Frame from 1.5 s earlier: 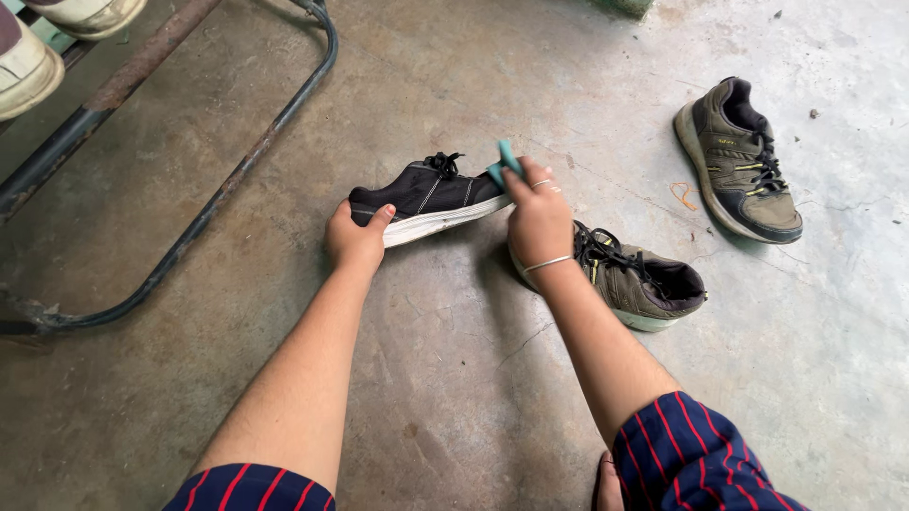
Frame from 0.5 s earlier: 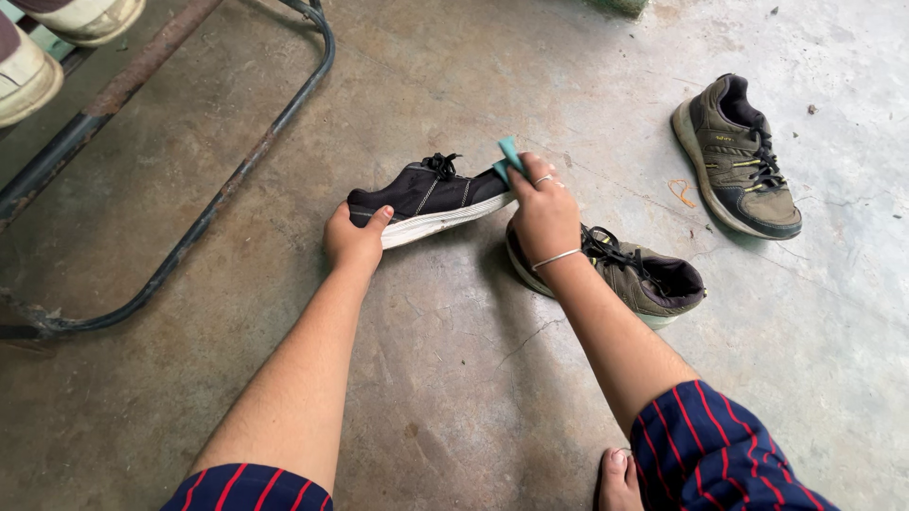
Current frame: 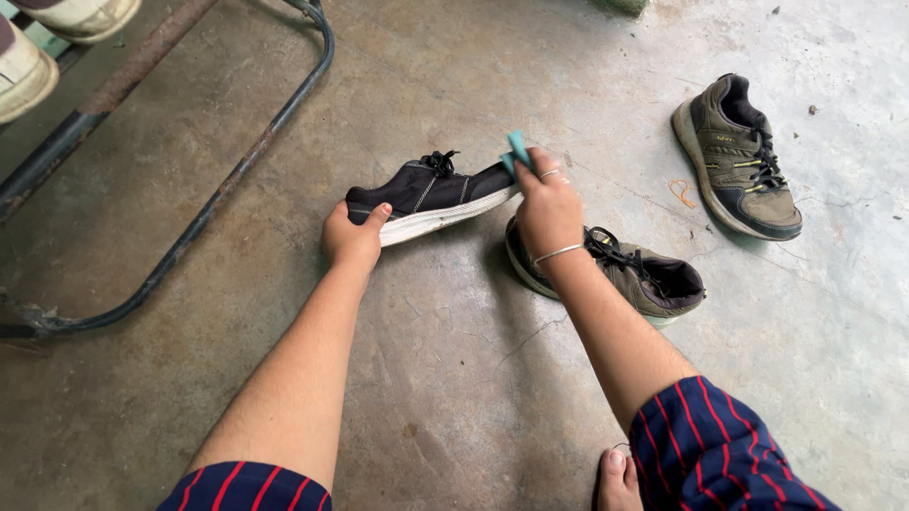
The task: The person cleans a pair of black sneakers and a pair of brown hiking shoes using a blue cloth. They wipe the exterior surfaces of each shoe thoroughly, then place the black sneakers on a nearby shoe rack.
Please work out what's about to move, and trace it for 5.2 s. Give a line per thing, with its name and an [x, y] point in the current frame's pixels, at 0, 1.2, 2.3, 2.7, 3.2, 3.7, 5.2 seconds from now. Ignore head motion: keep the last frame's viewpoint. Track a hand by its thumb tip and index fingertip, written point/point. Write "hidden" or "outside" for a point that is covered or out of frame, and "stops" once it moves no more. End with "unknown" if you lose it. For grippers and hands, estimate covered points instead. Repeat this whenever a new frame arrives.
blue-green cloth: [516, 152] [505, 149] [498, 146] [507, 143] [513, 143] [512, 143] [519, 140]

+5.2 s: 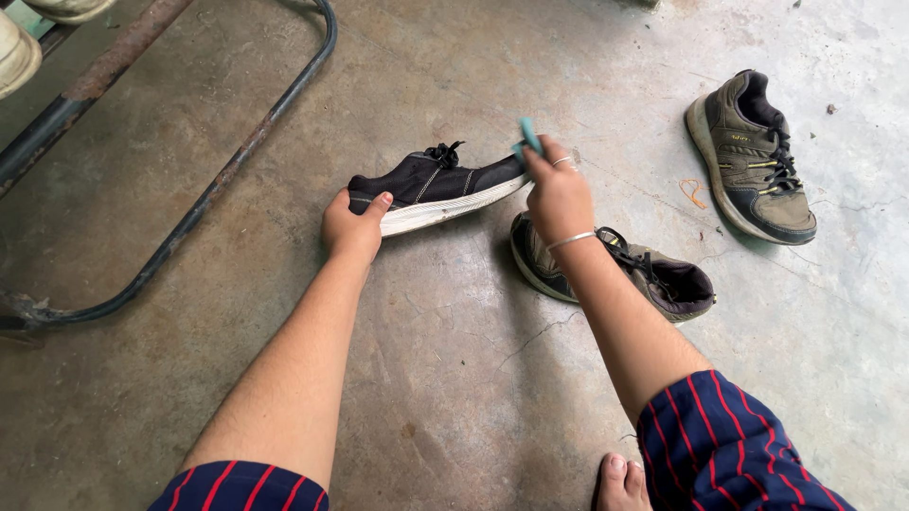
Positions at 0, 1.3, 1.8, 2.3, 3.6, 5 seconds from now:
blue-green cloth: [528, 138] [529, 136] [509, 137] [510, 142] [538, 142] [554, 131]
left hand: [388, 195]/[366, 193] [387, 195]/[369, 194] [388, 195]/[366, 192] [390, 196]/[360, 188] [388, 198]/[363, 193] [395, 192]/[350, 184]
right hand: [537, 177]/[515, 151] [545, 174]/[527, 150] [541, 178]/[518, 155] [532, 180]/[513, 159] [536, 171]/[524, 152] [564, 165]/[547, 141]

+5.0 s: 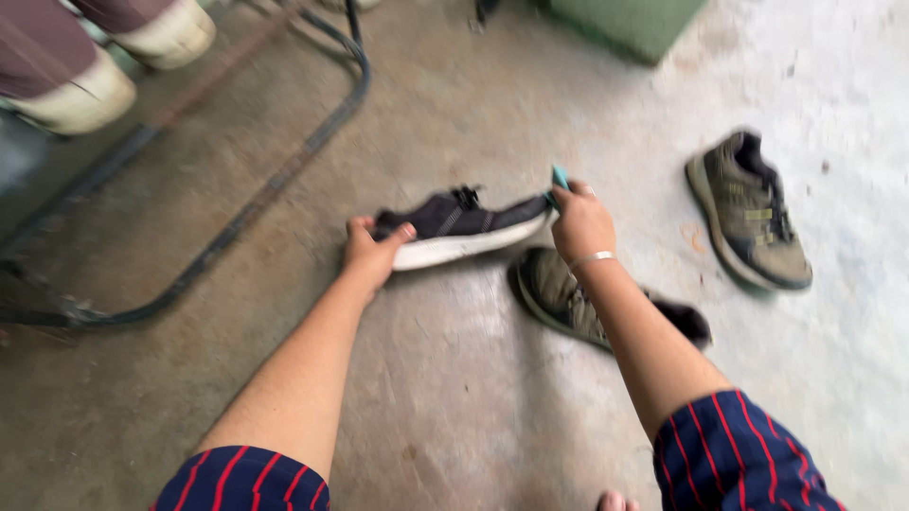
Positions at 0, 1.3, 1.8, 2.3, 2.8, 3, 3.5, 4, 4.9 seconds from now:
black sneaker with white sole: [462, 230] outside outside outside outside outside outside hidden hidden
blue-green cloth: [558, 180] outside outside [618, 3] [621, 74] [627, 102] [606, 108] [681, 121] [698, 193]
brown hiking shoe: [582, 302] [582, 302] [582, 302] [582, 302] [582, 302] [582, 302] [582, 302] [582, 302] [649, 316]
brown hiking shoe: [748, 214] [748, 214] [748, 214] [748, 214] [748, 214] [748, 214] [748, 214] [748, 214] [790, 202]
left hand: [412, 229]/[371, 220] outside outside outside outside outside outside [463, 161]/[431, 102] [551, 341]/[585, 263]
right hand: [567, 210]/[552, 188] [604, 8]/outside outside [630, 16]/[618, 3] [629, 90]/[620, 75] [634, 117]/[626, 106] [611, 124]/[603, 108] [697, 133]/[695, 112] [720, 181]/[728, 193]

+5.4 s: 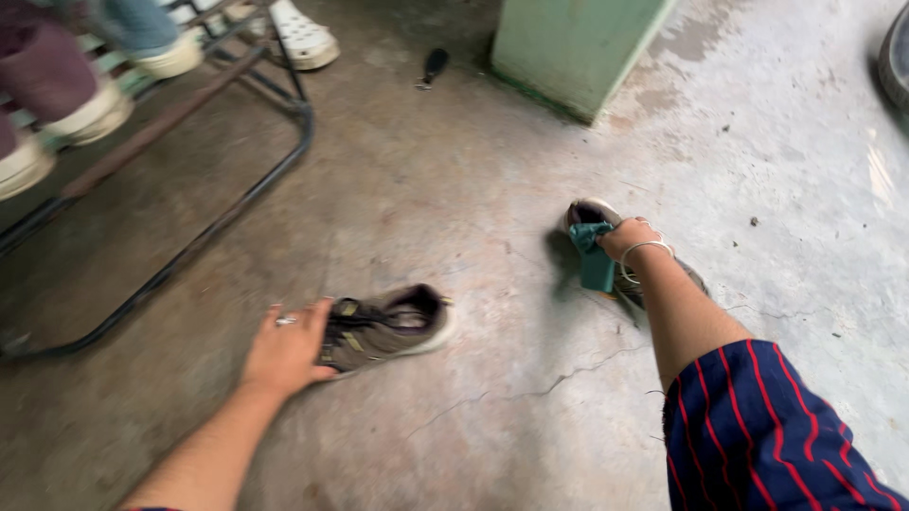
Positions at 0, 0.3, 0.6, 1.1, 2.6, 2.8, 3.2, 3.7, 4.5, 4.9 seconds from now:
blue-green cloth: [592, 254] [586, 269] [535, 251] [313, 238] [89, 412] [152, 417] [241, 438] [185, 403] outside [151, 455]
brown hiking shoe: [376, 329] [228, 367] [124, 405] [124, 405] [124, 405] [124, 405] [124, 405] [75, 431] outside outside
brown hiking shoe: [629, 264] [621, 261] [527, 259] [111, 323] outside stops
left hand: [329, 379]/[321, 298] [180, 415]/[164, 323] outside outside outside outside outside outside outside outside
right hand: [600, 237]/[622, 233] [606, 257]/[613, 251] [551, 237]/[553, 222] [299, 300]/[310, 288] [98, 401]/[81, 377] [177, 412]/[154, 386] [250, 434]/[250, 418] [205, 408]/[194, 386] [67, 503]/[86, 483] [161, 452]/[168, 428]

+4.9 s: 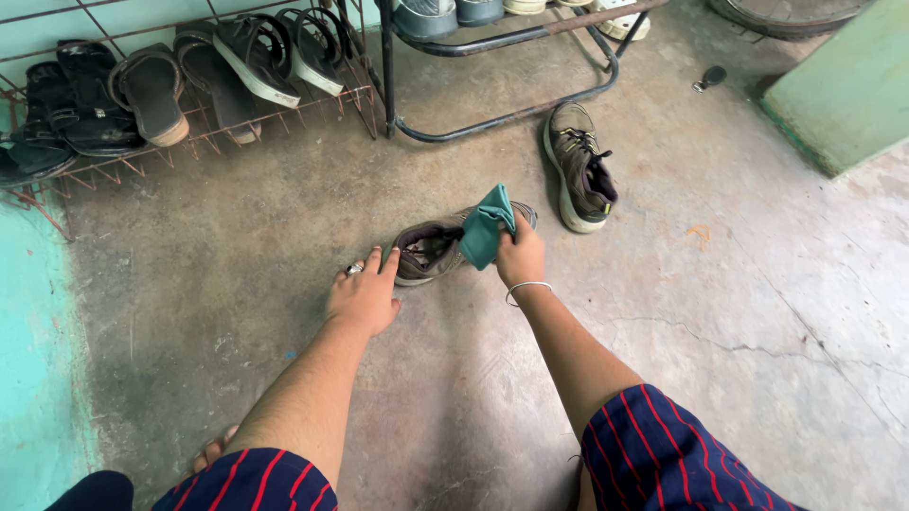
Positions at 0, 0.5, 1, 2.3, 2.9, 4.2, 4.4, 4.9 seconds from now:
blue-green cloth: [486, 227] [526, 244] [528, 248] [516, 221] [494, 232] [467, 220] stops
brown hiking shoe: [447, 247] [447, 247] [447, 247] [432, 236] [432, 259] [427, 252] stops
left hand: [397, 305]/[393, 248] [381, 320]/[378, 262] [392, 314]/[381, 257] [384, 278]/[382, 255] [387, 290]/[395, 253] [398, 303]/[404, 250] stops
right hand: [501, 226]/[501, 218] [546, 236]/[540, 237] [535, 240]/[542, 244] [529, 237]/[529, 208] [498, 265]/[481, 235] [476, 248]/[460, 218] [476, 251]/[455, 221] [483, 254]/[460, 223]

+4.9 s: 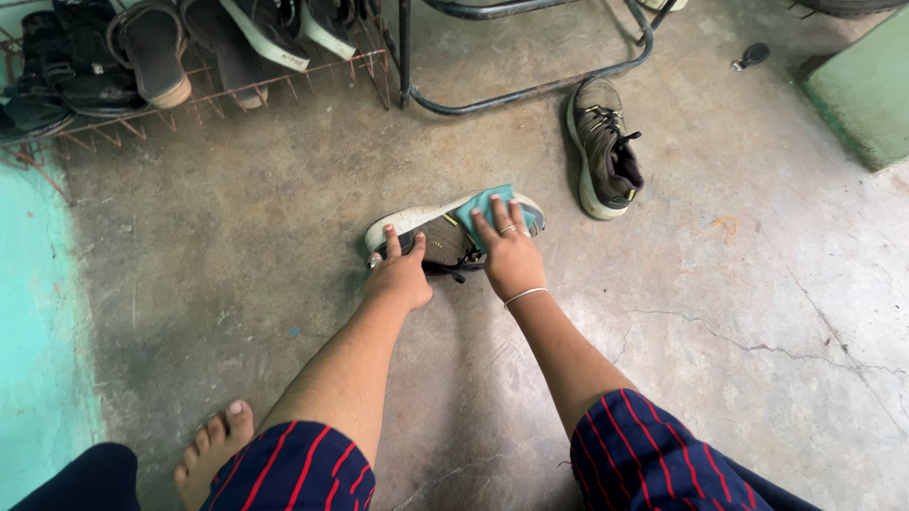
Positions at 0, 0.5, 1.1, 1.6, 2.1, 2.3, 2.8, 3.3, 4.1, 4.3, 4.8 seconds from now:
blue-green cloth: [490, 212] [501, 206] [521, 196] [530, 202] [519, 210] [500, 214] [474, 213] [468, 210] [464, 205] [457, 215] [457, 207]
right hand: [504, 242]/[483, 207] [502, 244]/[489, 202] [511, 224]/[513, 189] [522, 228]/[518, 192] [510, 250]/[509, 204] [508, 249]/[499, 212] [481, 244]/[466, 212] [472, 237]/[460, 212] [469, 238]/[456, 210] [461, 240]/[445, 216] [459, 242]/[447, 216]

